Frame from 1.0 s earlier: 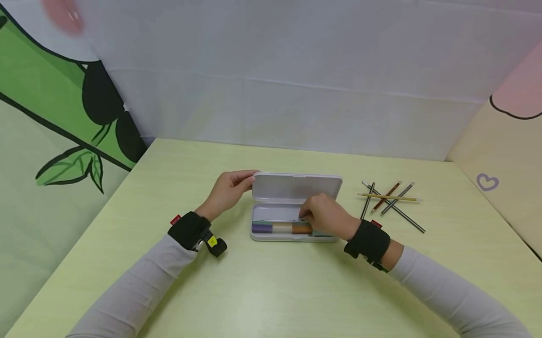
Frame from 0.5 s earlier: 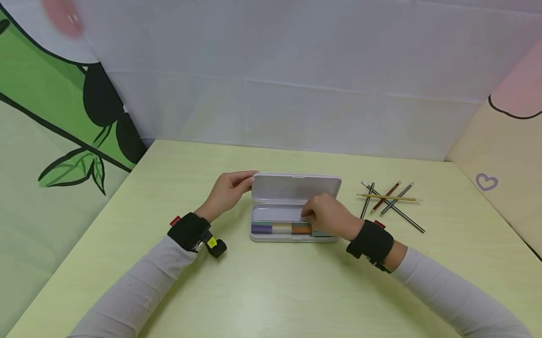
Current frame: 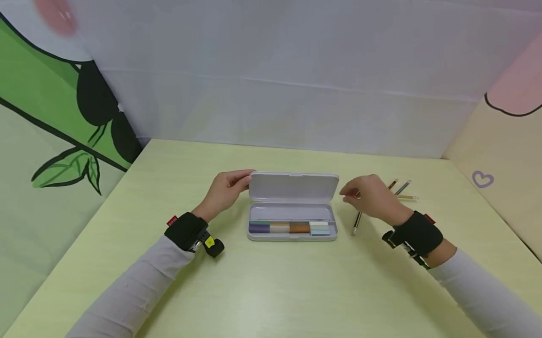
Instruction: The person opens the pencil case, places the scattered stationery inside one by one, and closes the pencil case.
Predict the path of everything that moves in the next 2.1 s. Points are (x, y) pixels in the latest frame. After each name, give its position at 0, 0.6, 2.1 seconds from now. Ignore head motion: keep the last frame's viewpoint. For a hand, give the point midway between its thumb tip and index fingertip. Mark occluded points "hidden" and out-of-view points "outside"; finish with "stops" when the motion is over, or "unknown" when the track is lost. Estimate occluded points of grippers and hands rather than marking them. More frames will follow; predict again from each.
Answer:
yellow pencil: (401, 197) (380, 193) hidden
right hand: (335, 198) (377, 192) unknown

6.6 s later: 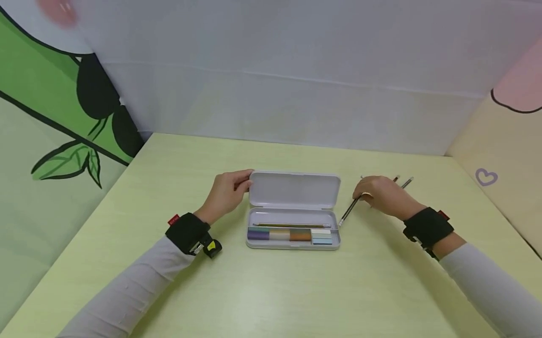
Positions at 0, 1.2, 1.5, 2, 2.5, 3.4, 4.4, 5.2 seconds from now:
black striped pencil with white eraser: (355, 202) (311, 213) (297, 216) (291, 220) stops
gray-blue pencil: (406, 184) (406, 184) (406, 184) (406, 184) (406, 184) (406, 184) (390, 198) (393, 193)
right hand: (349, 200) (311, 216) (298, 219) (287, 221) (287, 222) (296, 219) (380, 189) (383, 195)

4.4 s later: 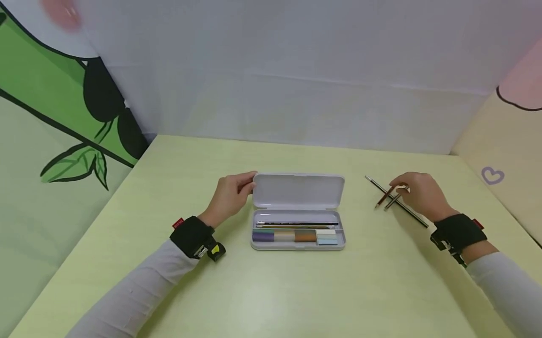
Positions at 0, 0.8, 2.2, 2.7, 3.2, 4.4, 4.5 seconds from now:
gray-blue pencil: (397, 197) (399, 192) (337, 204) (323, 207) (310, 215) (286, 220) (286, 219)
right hand: (386, 188) (388, 194) (335, 206) (319, 210) (306, 217) (281, 219) (280, 219)

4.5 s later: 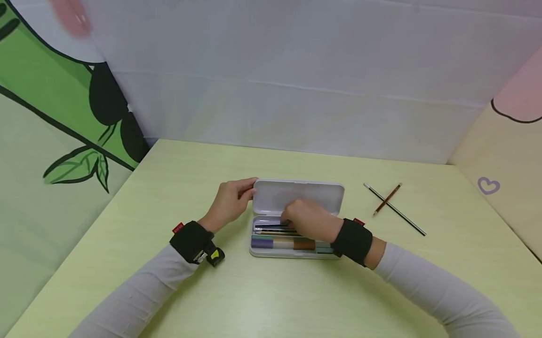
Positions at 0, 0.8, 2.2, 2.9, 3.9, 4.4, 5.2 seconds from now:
gray-blue pencil: (283, 226) (294, 229) stops
red pencil: (388, 199) (388, 199) (386, 200) (384, 200) (359, 209) (330, 214) (298, 219)
right hand: (277, 226) (281, 225) (379, 197) (377, 200) (356, 210) (335, 217) (303, 223)

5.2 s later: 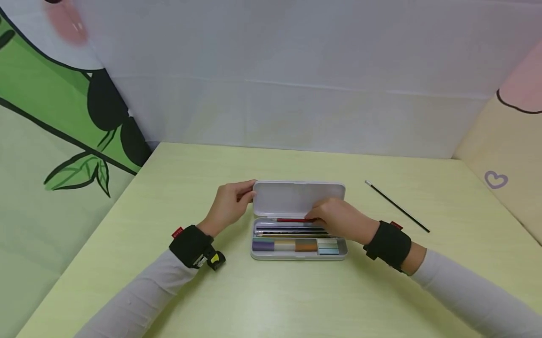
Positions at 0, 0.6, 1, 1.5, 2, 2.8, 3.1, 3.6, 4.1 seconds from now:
red pencil: (296, 221) (286, 223) (287, 226) (290, 236) stops
dark green striped pencil: (397, 207) (397, 207) (397, 207) (397, 207) (397, 207) (392, 218) (391, 217) (374, 203) (345, 204)
right hand: (302, 224) (289, 225) (292, 224) (315, 225) (370, 215) (387, 215) (384, 212) (366, 202) (340, 201)

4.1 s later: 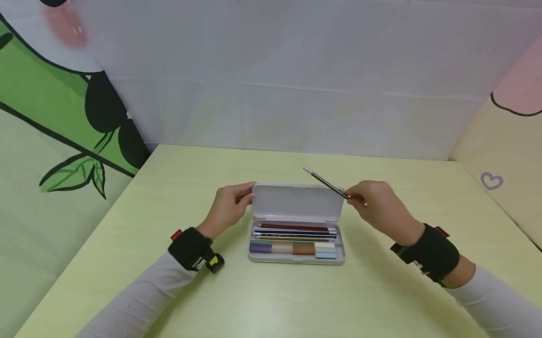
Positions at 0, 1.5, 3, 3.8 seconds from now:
white hinged pencil case: (297, 223) (293, 230) (296, 226) (295, 210)
dark green striped pencil: (342, 193) (283, 235) (294, 223) (294, 223)
right hand: (338, 200) (291, 234) (330, 194) (329, 184)

